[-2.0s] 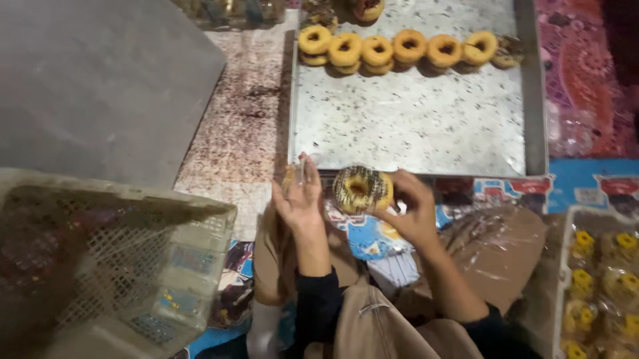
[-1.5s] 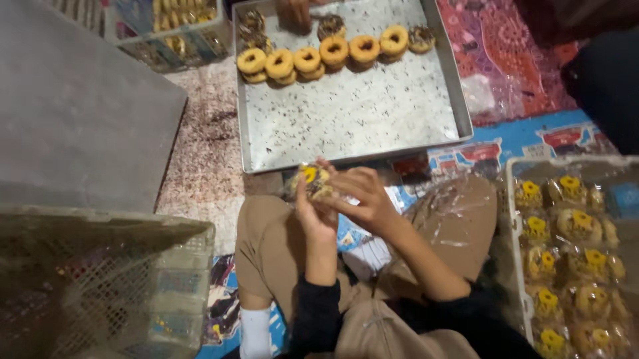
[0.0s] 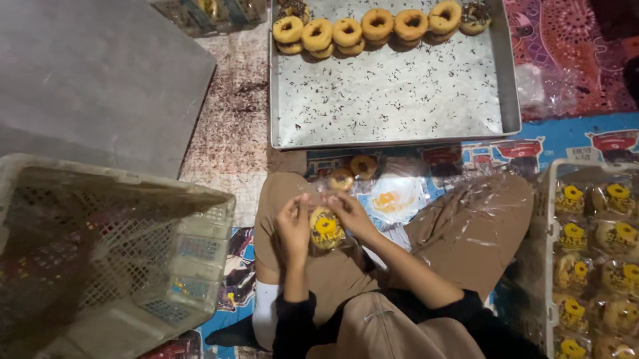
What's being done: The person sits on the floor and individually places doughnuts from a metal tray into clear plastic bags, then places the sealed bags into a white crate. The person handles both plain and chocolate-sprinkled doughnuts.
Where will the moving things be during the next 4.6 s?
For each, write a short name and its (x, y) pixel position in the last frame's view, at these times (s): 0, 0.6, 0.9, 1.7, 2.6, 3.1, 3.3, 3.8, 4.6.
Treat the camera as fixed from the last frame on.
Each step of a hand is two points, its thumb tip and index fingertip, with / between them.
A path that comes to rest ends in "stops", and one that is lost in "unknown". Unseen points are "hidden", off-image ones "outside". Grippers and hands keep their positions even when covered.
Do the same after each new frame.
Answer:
chocolate-sprinkled doughnut: (326, 228) (323, 191) (335, 166) (337, 180) stops
golden doughnut with chocolate topping: (445, 15) (445, 15) (445, 15) (436, 11) (333, 170) (372, 231) (372, 226) (331, 186) (307, 224)
clear plastic bag with yellow logo: (326, 223) (323, 193) (335, 166) (337, 180) stops
clear plastic bag with yellow logo: hidden hidden (378, 178) (294, 150) (332, 163) (382, 225) (384, 219) (337, 189) (308, 225)
left hand: (301, 194)/(306, 193) (308, 195)/(304, 196) (345, 167)/(331, 159) (272, 154)/(282, 153) (316, 160)/(317, 141) (368, 201)/(374, 187) (366, 197)/(371, 188) (319, 199)/(313, 181) (292, 225)/(276, 227)
right hand: (330, 198)/(325, 193) (372, 194)/(375, 196) (389, 182)/(390, 181) (425, 21)/outside (358, 182)/(362, 167) (368, 191)/(373, 178) (373, 198)/(371, 184) (353, 218)/(358, 164) (326, 230)/(324, 232)

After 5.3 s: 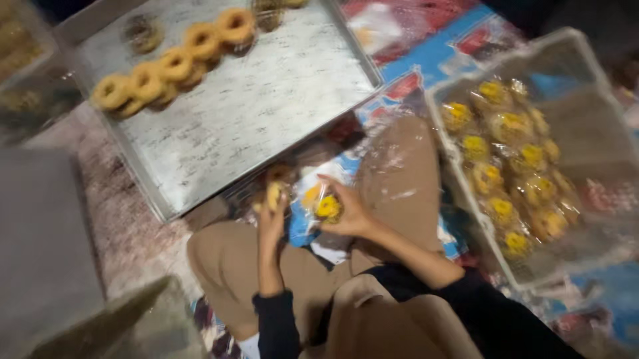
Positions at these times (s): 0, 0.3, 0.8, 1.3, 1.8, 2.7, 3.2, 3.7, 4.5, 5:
chocolate-sprinkled doughnut: (274, 196) (383, 186) (523, 105) hidden hidden hidden hidden hidden hidden hidden
golden doughnut with chocolate topping: (327, 207) (399, 195) (534, 102) (518, 101) stops
bagged doughnut: (251, 198) (251, 198) (262, 207) (267, 189) (373, 206) (531, 130) stops
bagged doughnut: (280, 175) (280, 175) (280, 175) (276, 183) (353, 199) (539, 157) hidden hidden hidden hidden
clear plastic bag with yellow logo: (274, 196) (383, 186) hidden hidden hidden hidden hidden hidden hidden hidden
clear plastic bag with yellow logo: (327, 207) (432, 183) (582, 82) (568, 79) (568, 79) (568, 79) hidden hidden hidden hidden
left hand: (277, 196)/(277, 193) (327, 205)/(340, 198) (279, 210)/(259, 207) (288, 180)/(269, 173) (362, 201)/(363, 182) (254, 226)/(264, 217) (249, 236)/(257, 225) (227, 292)/(231, 280) (318, 234)/(318, 229) (314, 208)/(294, 198)
right hand: (318, 225)/(319, 175) (390, 207)/(402, 166) (508, 117)/(550, 86) (523, 101)/(546, 72) (381, 219)/(382, 168) (553, 141)/(554, 137) (519, 173)/(530, 160) (311, 190)/(312, 185) (314, 194)/(310, 179) (305, 186)/(309, 181)

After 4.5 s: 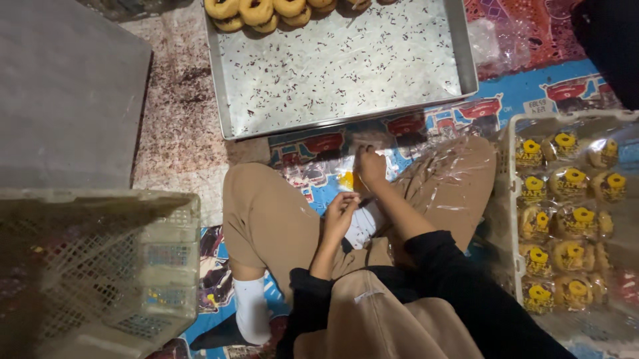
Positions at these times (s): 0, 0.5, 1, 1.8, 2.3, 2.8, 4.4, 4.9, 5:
golden doughnut with chocolate topping: outside outside outside outside outside (319, 159) (309, 183) (299, 213) (283, 180)
clear plastic bag with yellow logo: (354, 177) (358, 168) (371, 163) (220, 165) (242, 149) (307, 154) (309, 183) (296, 208) (282, 178)
left hand: (355, 197)/(355, 194) (356, 174)/(341, 159) (392, 175)/(394, 161) (201, 165)/(209, 155) (221, 146)/(236, 132) (278, 153)/(287, 130) (297, 198)/(273, 178) (274, 184)/(277, 182) (266, 180)/(257, 180)
right hand: (359, 163)/(362, 148) (355, 153)/(360, 149) (383, 178)/(380, 162) (384, 39)/(365, 29) (341, 9)/outside (323, 180)/(331, 140) (339, 196)/(325, 156) (301, 181)/(300, 181) (302, 173)/(299, 175)

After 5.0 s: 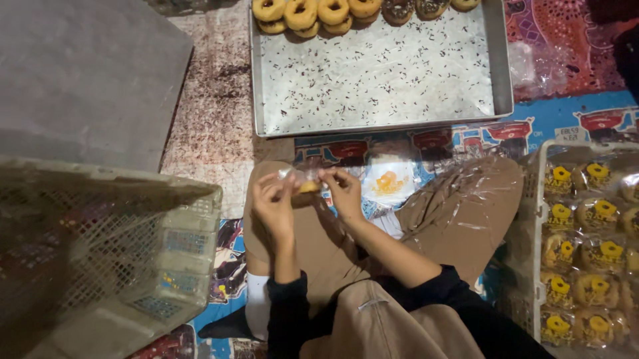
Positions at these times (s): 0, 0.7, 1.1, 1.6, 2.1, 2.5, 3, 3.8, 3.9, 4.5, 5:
golden doughnut with chocolate topping: (308, 186) (336, 162) stops
golden doughnut with chocolate topping: (365, 5) (365, 5) (365, 5) outside (344, 157) (303, 168) (365, 226) (331, 194) (333, 196) (283, 189) (296, 203)
clear plastic bag with yellow logo: (308, 184) (336, 162) (336, 155) (336, 155) hidden hidden hidden hidden hidden hidden hidden
clear plastic bag with yellow logo: hidden (387, 189) (425, 155) (267, 157) (288, 149) (297, 164) (363, 216) (332, 195) (333, 197) (291, 189) (296, 203)
left hand: (293, 184)/(284, 184) (341, 177)/(325, 170) (430, 196)/(431, 188) (249, 157)/(256, 150) (266, 151)/(283, 131) (283, 166)/(292, 141) (351, 202)/(355, 189) (320, 202)/(310, 184) (329, 216)/(304, 197) (279, 194)/(270, 188) (284, 203)/(282, 206)
right hand: (327, 182)/(323, 184) (382, 172)/(386, 173) (406, 184)/(412, 164) (358, 12)/outside (352, 164)/(359, 127) (332, 187)/(336, 161) (354, 201)/(355, 187) (372, 201)/(371, 170) (336, 209)/(338, 179) (317, 185)/(315, 182) (312, 199)/(313, 206)

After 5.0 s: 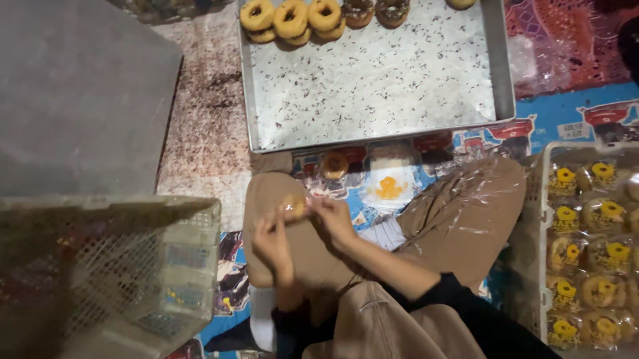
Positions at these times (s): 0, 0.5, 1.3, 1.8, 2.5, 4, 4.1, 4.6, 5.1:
golden doughnut with chocolate topping: (295, 209) (324, 163) stops
chocolate-sprinkled doughnut: (358, 11) (358, 11) (358, 11) (358, 11) (363, 178) (327, 201) (330, 207) (308, 207) (316, 169)
clear plastic bag with yellow logo: (295, 209) (324, 163) (324, 166) hidden hidden hidden hidden hidden hidden
clear plastic bag with yellow logo: hidden (388, 187) (387, 185) (275, 154) (314, 158) (331, 209) (333, 216) (312, 207) (320, 168)
left hand: (281, 210)/(280, 213) (325, 163)/(315, 164) (384, 185)/(376, 178) (260, 150)/(270, 145) (288, 157)/(307, 143) (324, 225)/(305, 207) (329, 232)/(305, 213) (292, 209)/(290, 205) (325, 171)/(306, 168)
right hand: (311, 204)/(312, 210) (388, 169)/(391, 169) (393, 186)/(392, 181) (362, 92)/(374, 73) (367, 192)/(373, 160) (362, 221)/(356, 189) (330, 225)/(332, 191) (331, 194)/(329, 198) (389, 168)/(393, 167)

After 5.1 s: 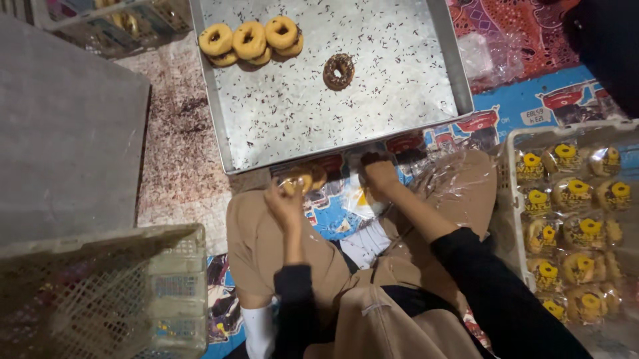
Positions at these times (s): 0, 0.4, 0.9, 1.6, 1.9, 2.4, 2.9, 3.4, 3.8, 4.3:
chocolate-sprinkled doughnut: (338, 72) (338, 72) (338, 72) (287, 181) (302, 200) (339, 244) (332, 260) (300, 259) (300, 255) (287, 249)
clear plastic bag with yellow logo: (367, 193) (372, 180) (247, 180) (274, 185) (301, 208) (335, 241) (330, 259) (297, 261) (298, 256) (286, 253)
left hand: (302, 186)/(283, 184) (380, 185)/(374, 175) (226, 176)/(235, 172) (259, 187)/(257, 158) (290, 191)/(275, 179) (330, 223)/(333, 213) (319, 242)/(323, 235) (283, 246)/(282, 230) (275, 245)/(268, 236) (265, 255)/(251, 259)
right hand: (366, 174)/(370, 173) (378, 198)/(375, 196) (329, 98)/(351, 74) (304, 209)/(304, 177) (325, 224)/(314, 211) (340, 225)/(331, 214) (333, 249)/(326, 238) (349, 229)/(342, 193) (295, 255)/(292, 230) (299, 241)/(300, 241)

